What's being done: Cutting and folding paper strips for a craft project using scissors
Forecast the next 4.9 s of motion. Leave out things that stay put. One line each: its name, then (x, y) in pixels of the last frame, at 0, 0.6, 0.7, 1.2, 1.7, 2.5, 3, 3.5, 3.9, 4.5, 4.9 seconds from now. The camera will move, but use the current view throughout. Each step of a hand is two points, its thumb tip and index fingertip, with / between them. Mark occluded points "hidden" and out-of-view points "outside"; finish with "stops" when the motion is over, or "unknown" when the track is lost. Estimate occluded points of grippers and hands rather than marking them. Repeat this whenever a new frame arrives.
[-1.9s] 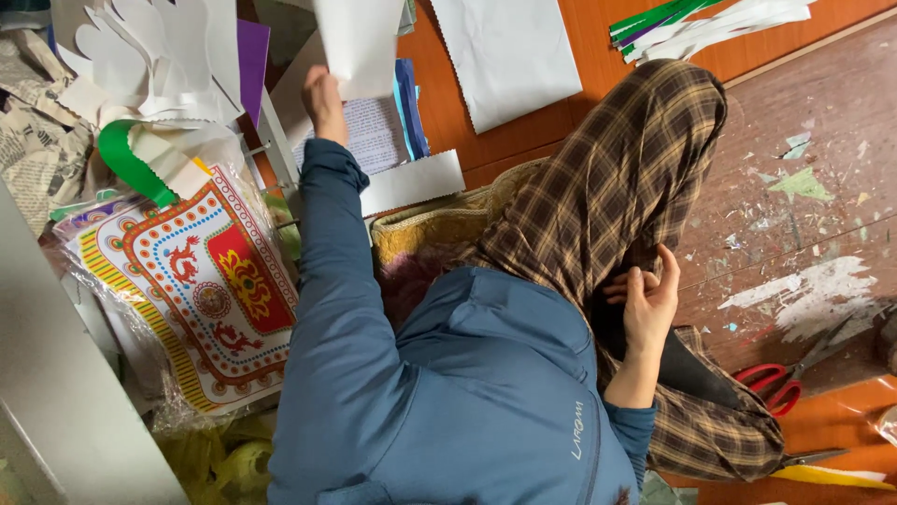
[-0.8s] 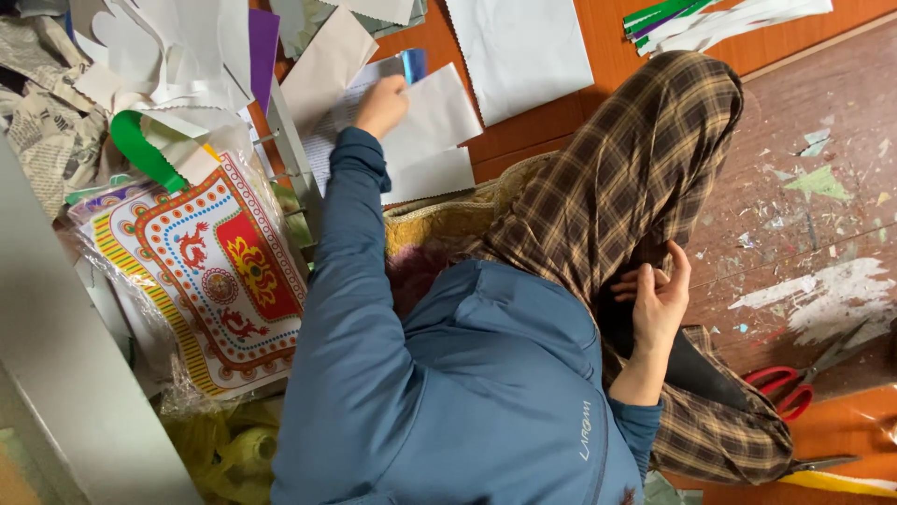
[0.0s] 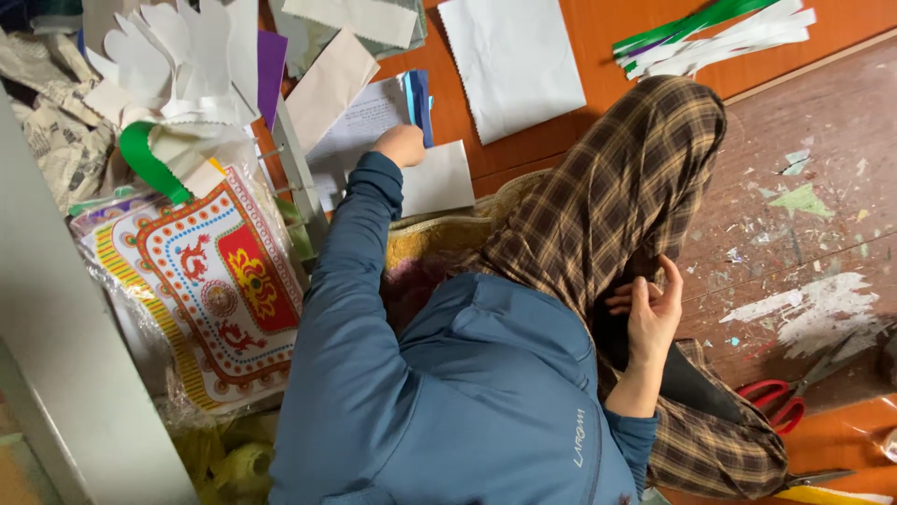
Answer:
large white folded sheet with zigzag edge: (512, 65) (512, 65) (513, 14) outside outside outside (890, 368) outside outside outside (868, 364)
small white folded paper: (435, 180) (329, 180) (329, 180) (329, 180) hidden hidden hidden hidden hidden hidden hidden
black pinking shears: (810, 478) (810, 478) (810, 478) (810, 478) (810, 478) (810, 478) (815, 448) (709, 476) hidden hidden hidden
long yellow paper strip: (827, 497) (827, 497) (827, 497) (827, 497) (827, 497) (827, 497) (827, 497) (827, 497) (836, 464) (871, 493) (871, 493)
left hand: (415, 147)/(416, 149) (452, 103)/(448, 101) (451, 97)/(452, 87) (615, 99)/(658, 47) (698, 226)/(730, 150) (682, 213)/(669, 200) (666, 204)/(656, 191) (660, 195)/(654, 179) (653, 191)/(647, 179) (673, 202)/(671, 190) (679, 195)/(666, 180)
right hand: (645, 276)/(670, 255) (596, 253)/(615, 227) (592, 250)/(611, 224) (608, 248)/(660, 216) (744, 289)/(753, 277) (778, 445)/(797, 447) (761, 417)/(808, 456) (647, 432)/(679, 456) (719, 423)/(736, 426) (737, 345)/(767, 355) (713, 431)/(734, 443)

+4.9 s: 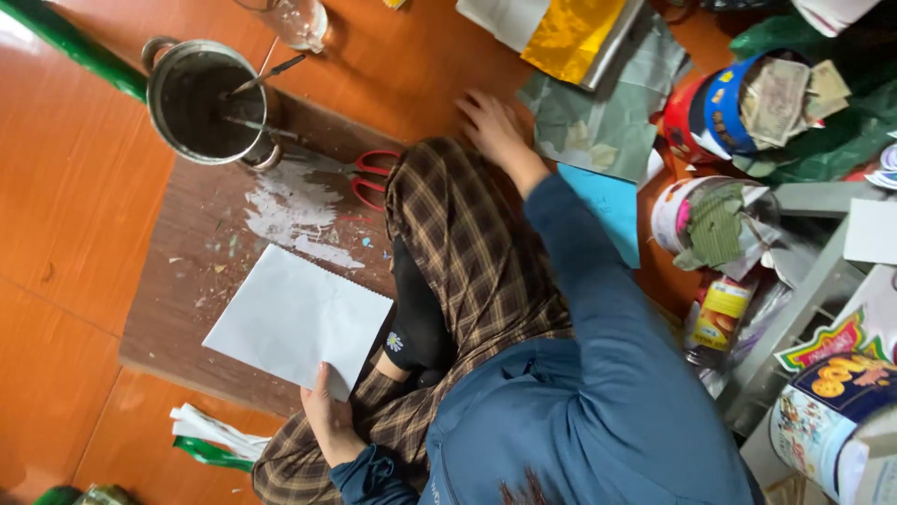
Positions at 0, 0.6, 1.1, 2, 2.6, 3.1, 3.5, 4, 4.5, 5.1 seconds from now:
round blue tin: (750, 107) (750, 107) (750, 107) (719, 111) (536, 159) stops
bunch of banknotes: (782, 98) (782, 98) (782, 98) (782, 98) (782, 98) (530, 160) (515, 168) (570, 225) (543, 146) (524, 153)
right hand: (461, 126)/(456, 100) (559, 185)/(554, 156) (638, 145)/(640, 139) (723, 140)/(734, 131) (562, 165)/(579, 140) (541, 123)/(532, 119) (521, 177)/(514, 146) (590, 228)/(586, 227) (550, 149)/(563, 147) (546, 153)/(554, 124)

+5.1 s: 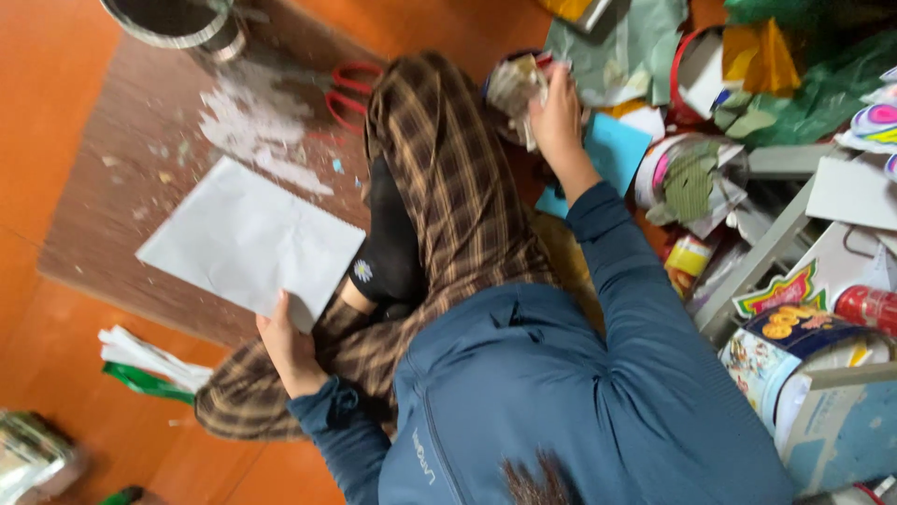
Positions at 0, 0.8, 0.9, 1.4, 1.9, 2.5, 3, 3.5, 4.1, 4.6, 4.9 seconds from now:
bunch of banknotes: (516, 95) (544, 153) (551, 248) (527, 315) hidden hidden hidden hidden hidden hidden hidden
bundle of paper templates and scraps: hidden hidden hidden (526, 89) (526, 89) (526, 89) (534, 80) (540, 79) (534, 80) (543, 74) (531, 67)
right hand: (537, 101)/(551, 68) (553, 169)/(540, 177) (583, 250)/(553, 261) (505, 301)/(483, 307) (486, 303)/(471, 292) (541, 196)/(530, 183) (521, 120)/(527, 67) (529, 131)/(530, 100) (527, 118)/(523, 81) (552, 111)/(559, 86) (557, 114)/(556, 89)

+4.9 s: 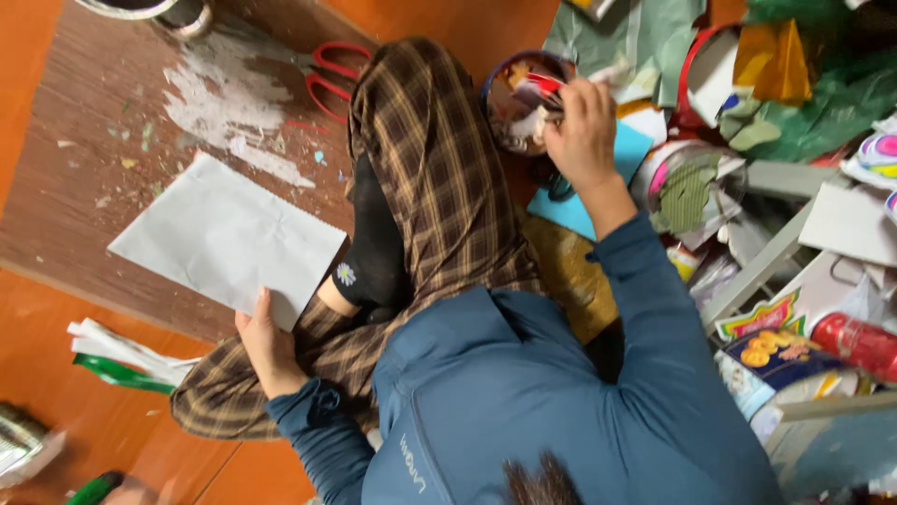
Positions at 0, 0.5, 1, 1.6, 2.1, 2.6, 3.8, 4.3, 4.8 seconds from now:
round blue tin: (527, 102) (527, 102) (527, 102) (527, 102) (527, 102) (480, 16) outside stops
round red tin: (712, 77) (712, 77) (712, 77) (712, 77) (712, 77) (712, 77) (698, 63) (497, 14) (480, 4)
pale green leaf-shaped cutouts: (750, 126) (750, 126) (750, 126) (750, 126) (750, 126) (750, 126) (750, 126) (750, 126) (539, 8)
bundle of paper templates and scraps: (549, 91) (554, 84) (537, 76) (530, 92) (546, 80) outside stops
right hand: (560, 122)/(561, 97) (557, 99)/(563, 76) (526, 95)/(518, 74) (541, 104)/(540, 65) (579, 102)/(587, 66) (501, 45)/(505, 46) (690, 94)/(689, 80) (491, 77)/(484, 69) outside

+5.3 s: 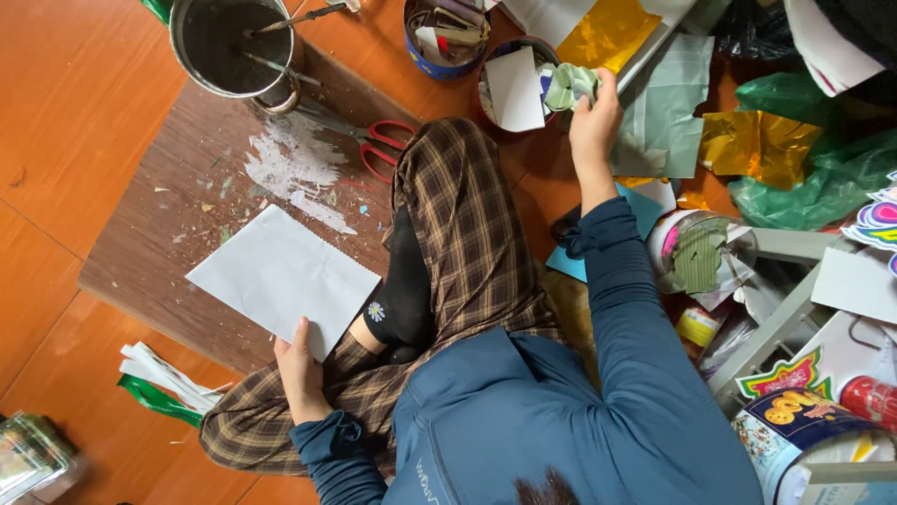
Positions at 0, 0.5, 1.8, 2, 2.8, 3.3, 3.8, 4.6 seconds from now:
large white folded sheet with zigzag edge: (285, 279) (284, 278) (287, 280) (288, 282) (278, 278) (265, 280) (270, 292) (307, 304)
black pinking shears: (568, 229) (568, 229) (568, 229) (568, 229) (568, 229) (568, 229) (578, 237) (378, 296)
pale green leaf-shaped cutouts: (570, 87) (574, 36) (418, 102) stops
small white card: (514, 90) (514, 90) (514, 90) (520, 90) (605, 92) (569, 167) stops
left hand: (300, 319)/(301, 314) (301, 318)/(301, 313) (306, 317)/(303, 320) (304, 319)/(302, 322) (296, 325)/(296, 322) (290, 331)/(287, 331) (303, 338)/(299, 339) (332, 365)/(321, 359)
right hand: (588, 101)/(600, 64) (618, 79)/(638, 37) (534, 121)/(550, 112) (541, 118)/(551, 106) (646, 123)/(659, 113) (614, 193)/(615, 190) (585, 215)/(613, 196) (380, 321)/(371, 257)

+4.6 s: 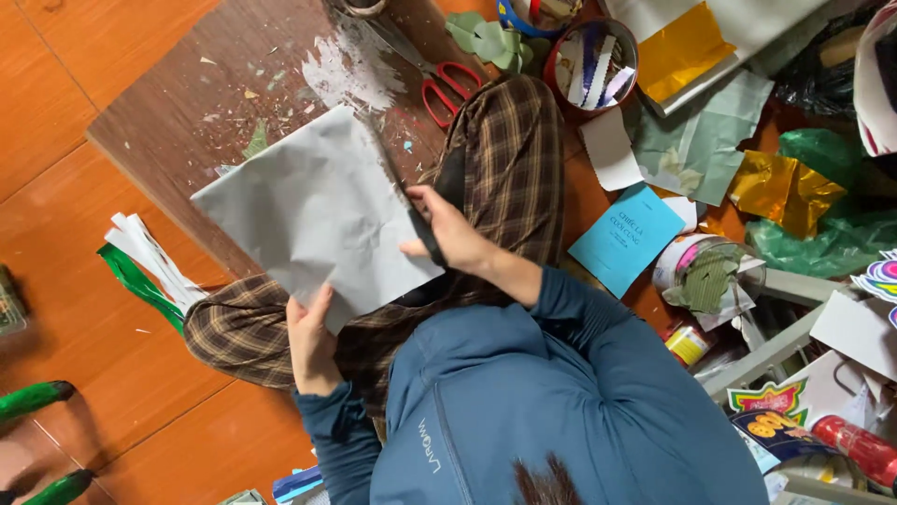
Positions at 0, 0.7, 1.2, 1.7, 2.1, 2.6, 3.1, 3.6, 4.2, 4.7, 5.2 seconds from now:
large white folded sheet with zigzag edge: (322, 217) (174, 259) (174, 277) (181, 274) (174, 276) (218, 255) (259, 254) (282, 264) (302, 267) (308, 272) (251, 275)
black pinking shears: (416, 217) (398, 227) (372, 290) (369, 289) (362, 289) (360, 281) (357, 265) (354, 253) (352, 237) (340, 225) (348, 163)
left hand: (328, 288)/(317, 280) (270, 309)/(244, 310) (249, 330)/(230, 331) (252, 326)/(237, 327) (252, 328)/(237, 329) (286, 319)/(267, 318) (309, 320)/(298, 317) (319, 327)/(313, 328) (332, 326)/(324, 325) (336, 327)/(333, 329) (315, 327)/(310, 323)
right hand: (393, 255)/(400, 190) (411, 271)/(394, 225) (396, 318)/(362, 270) (390, 319)/(357, 269) (384, 316)/(359, 277) (381, 307)/(358, 278) (377, 295)/(351, 266) (368, 286)/(348, 251) (361, 271)/(349, 237) (346, 259)/(336, 226) (348, 199)/(349, 156)

